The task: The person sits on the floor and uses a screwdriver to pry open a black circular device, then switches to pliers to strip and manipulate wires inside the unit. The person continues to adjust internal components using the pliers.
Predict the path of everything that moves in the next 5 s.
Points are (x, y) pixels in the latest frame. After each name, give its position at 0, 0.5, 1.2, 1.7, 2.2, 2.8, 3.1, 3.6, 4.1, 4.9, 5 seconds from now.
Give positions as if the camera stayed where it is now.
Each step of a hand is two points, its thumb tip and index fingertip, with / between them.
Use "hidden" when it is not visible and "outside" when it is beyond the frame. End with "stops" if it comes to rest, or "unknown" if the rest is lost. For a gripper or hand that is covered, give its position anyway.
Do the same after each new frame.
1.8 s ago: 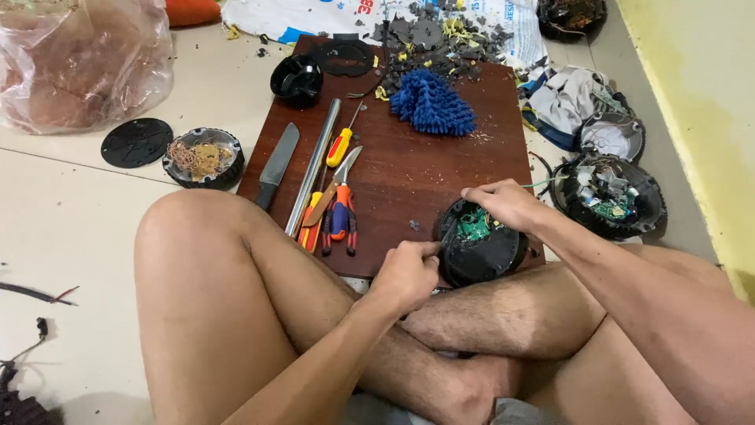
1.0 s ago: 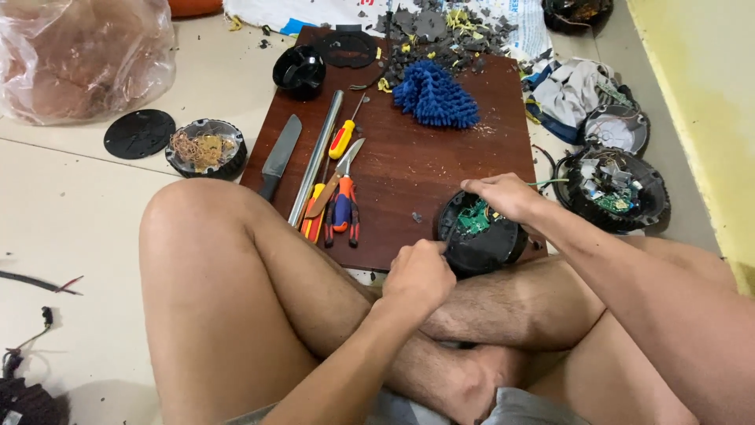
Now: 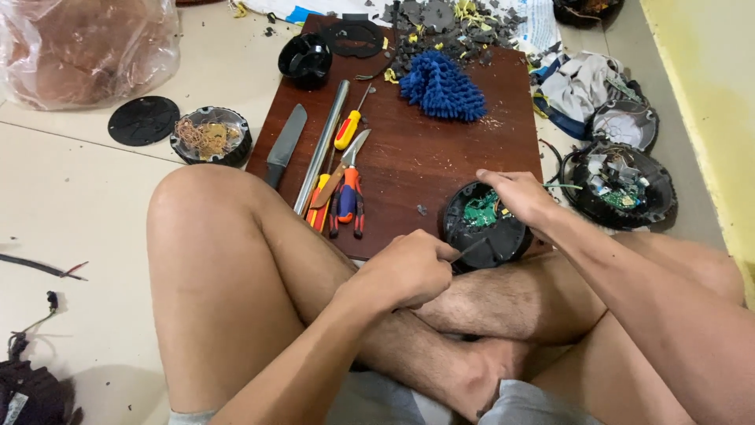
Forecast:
black round device with green circuit board: (485, 227) (487, 221) (500, 219) (489, 219) (485, 224) (469, 228) (464, 228) (461, 231) (461, 231) (467, 226) (466, 226)
purple-handled screwdriver: (452, 260) hidden hidden (480, 259) (440, 237) (424, 240) (421, 240) (401, 240) (412, 233) (435, 266) (425, 266)
left hand: (447, 272)/(461, 266) (473, 261)/(475, 263) (481, 271)/(476, 260) (479, 287)/(483, 267) (437, 243)/(449, 244) (409, 251)/(422, 246) (405, 256)/(425, 251) (397, 244)/(410, 238) (401, 242)/(416, 242) (437, 266)/(443, 257) (429, 251)/(429, 248)
right hand: (475, 171)/(486, 176) (475, 174)/(484, 177) (519, 168)/(519, 177) (501, 169)/(505, 174) (497, 172)/(506, 179) (464, 175)/(469, 176) (458, 173)/(457, 174) (454, 176)/(452, 174) (447, 179)/(439, 177) (468, 173)/(469, 176) (464, 176)/(466, 179)

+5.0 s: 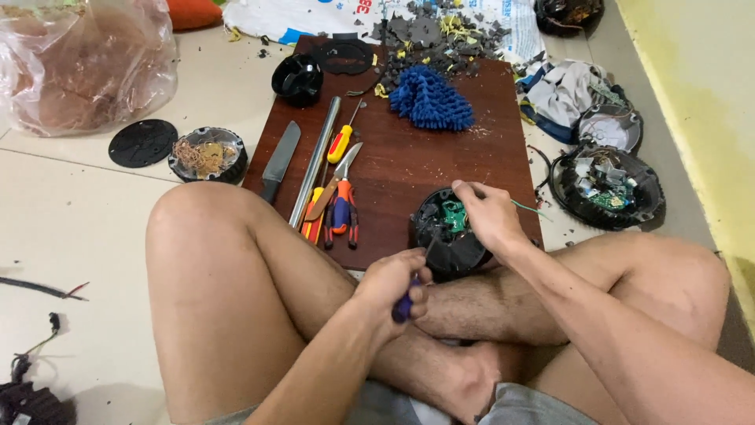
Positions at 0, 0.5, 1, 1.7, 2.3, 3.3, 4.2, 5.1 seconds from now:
purple-handled screwdriver: (416, 274) (409, 251) (402, 254) (431, 278) (417, 269) hidden (440, 263) (424, 247)
left hand: (419, 259)/(421, 256) (398, 256)/(412, 253) (392, 259)/(405, 260) (432, 273)/(434, 268) (392, 296)/(403, 300) (423, 260)/(427, 267) (433, 284)/(448, 274) (405, 260)/(411, 262)
right hand: (449, 184)/(453, 187) (454, 180)/(455, 183) (443, 179)/(446, 181) (454, 174)/(457, 174) (455, 183)/(454, 188) (443, 181)/(448, 183) (480, 178)/(471, 197) (456, 179)/(464, 182)

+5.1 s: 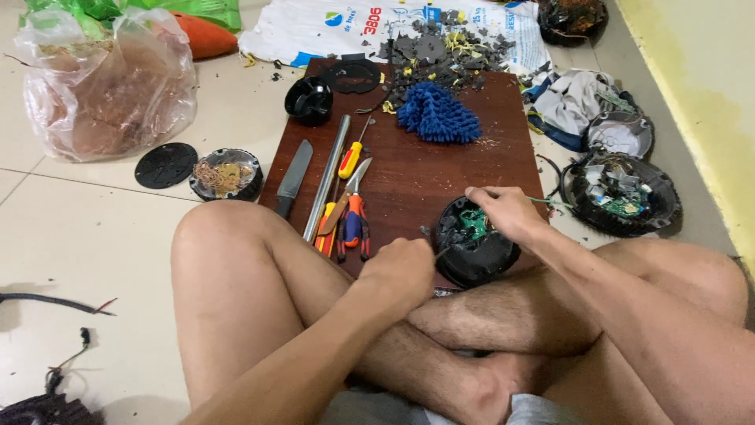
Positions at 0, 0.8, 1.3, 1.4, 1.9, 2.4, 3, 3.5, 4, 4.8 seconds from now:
purple-handled screwdriver: (434, 257) (457, 254) (437, 254) (437, 253) (436, 263) (397, 241) (399, 248) (403, 253) stops
blue chenille duster mitt: (438, 114) (438, 114) (438, 114) (438, 114) (438, 114) (438, 114) (438, 114) (438, 114) (436, 111) (535, 174)
dark grey potting fragment: hidden hidden hidden hidden hidden hidden (469, 214) (430, 123) hidden hidden
left hand: (416, 270)/(421, 273) (462, 281)/(460, 261) (436, 265)/(441, 257) (434, 261)/(440, 257) (433, 268)/(438, 260) (416, 242)/(413, 247) (426, 241)/(419, 242) (427, 249)/(429, 250) (420, 243)/(426, 249) (412, 261)/(416, 253)
right hand: (464, 190)/(472, 192) (474, 180)/(483, 190) (488, 188)/(497, 192) (480, 187)/(488, 192) (484, 193)/(512, 201) (460, 236)/(473, 228) (454, 224)/(465, 226) (460, 114)/(447, 136) (424, 145)/(442, 130) (475, 229)/(467, 204)

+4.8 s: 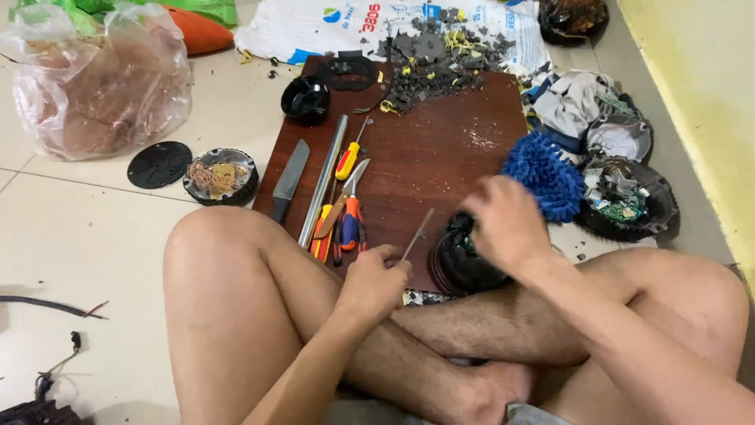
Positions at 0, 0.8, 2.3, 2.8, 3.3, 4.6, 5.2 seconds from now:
black round device with green circuit board: (472, 255) (475, 249) (466, 240) (459, 249) (460, 250) (461, 255) (476, 244)
purple-handled screwdriver: (405, 255) (399, 255) (395, 245) (413, 276) (411, 268) hidden (434, 272)
left hand: (409, 268)/(413, 259) (403, 270)/(409, 263) (384, 260)/(394, 261) (396, 284)/(408, 284) (394, 274)/(407, 272) (412, 249)/(416, 251) (426, 298)/(443, 295)
right hand: (473, 235)/(466, 210) (487, 136)/(511, 117) (452, 183)/(468, 187) (447, 196)/(460, 199) (444, 199)/(454, 199) (438, 201)/(448, 205) (465, 187)/(480, 193)

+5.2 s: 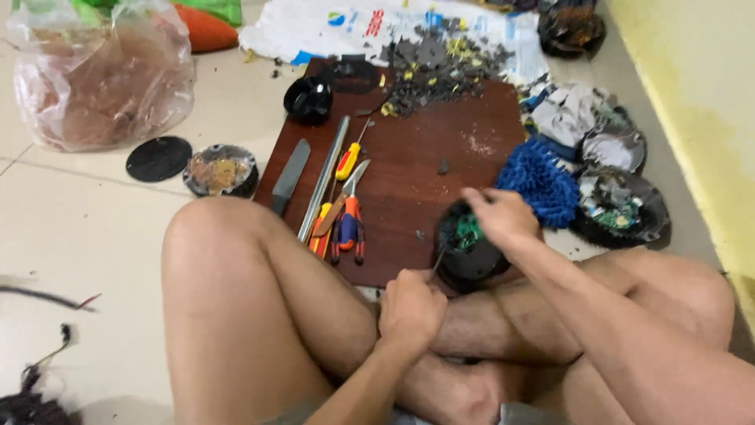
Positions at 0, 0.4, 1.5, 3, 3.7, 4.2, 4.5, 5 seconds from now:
purple-handled screwdriver: (433, 270) (429, 262) (412, 248) (402, 240) (402, 238) (371, 218) (372, 241) (398, 246)
left hand: (425, 296)/(441, 294) (423, 268)/(428, 264) (401, 246)/(402, 256) (405, 223)/(386, 237) (408, 219)/(388, 230) (364, 207)/(340, 225) (351, 204)/(337, 199) (339, 208)/(329, 213)
right hand: (465, 188)/(479, 196) (484, 193)/(490, 204) (465, 198)/(474, 202) (460, 192)/(462, 200) (462, 195)/(468, 205) (485, 188)/(486, 195) (493, 189)/(491, 197) (488, 192)/(489, 200)

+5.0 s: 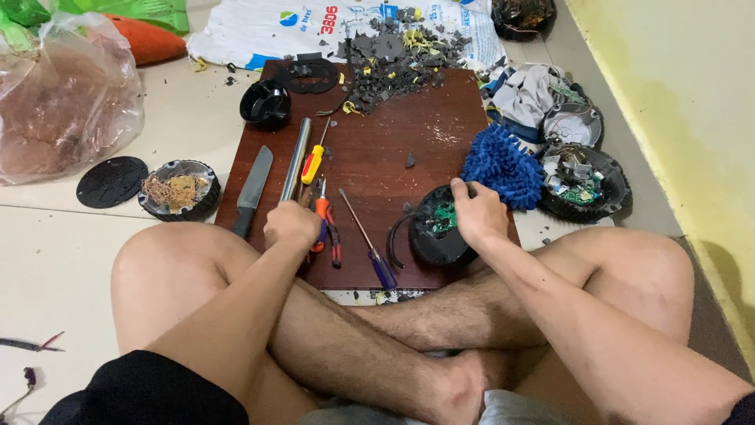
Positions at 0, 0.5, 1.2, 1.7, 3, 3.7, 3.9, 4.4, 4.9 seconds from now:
red and black pliers: (328, 238) (328, 238) (328, 238) (330, 228) (362, 229) (386, 250) (380, 266) (355, 248) (370, 237)
orange and blue screwdriver: (320, 220) (320, 220) (272, 191) (267, 200) stops
left hand: (307, 213)/(298, 219) (327, 229)/(312, 221) (305, 195)/(277, 190) (337, 238)/(310, 226) (390, 242)/(381, 233) (402, 262)/(393, 271) (401, 273)/(392, 279) (361, 253)/(360, 254) (375, 237)/(369, 229)
right hand: (452, 182)/(455, 190) (453, 180)/(456, 189) (452, 179)/(455, 188) (448, 180)/(452, 188) (441, 186)/(452, 196) (444, 189)/(443, 198) (442, 188)/(441, 200) (442, 189)/(442, 201) (445, 187)/(447, 198)

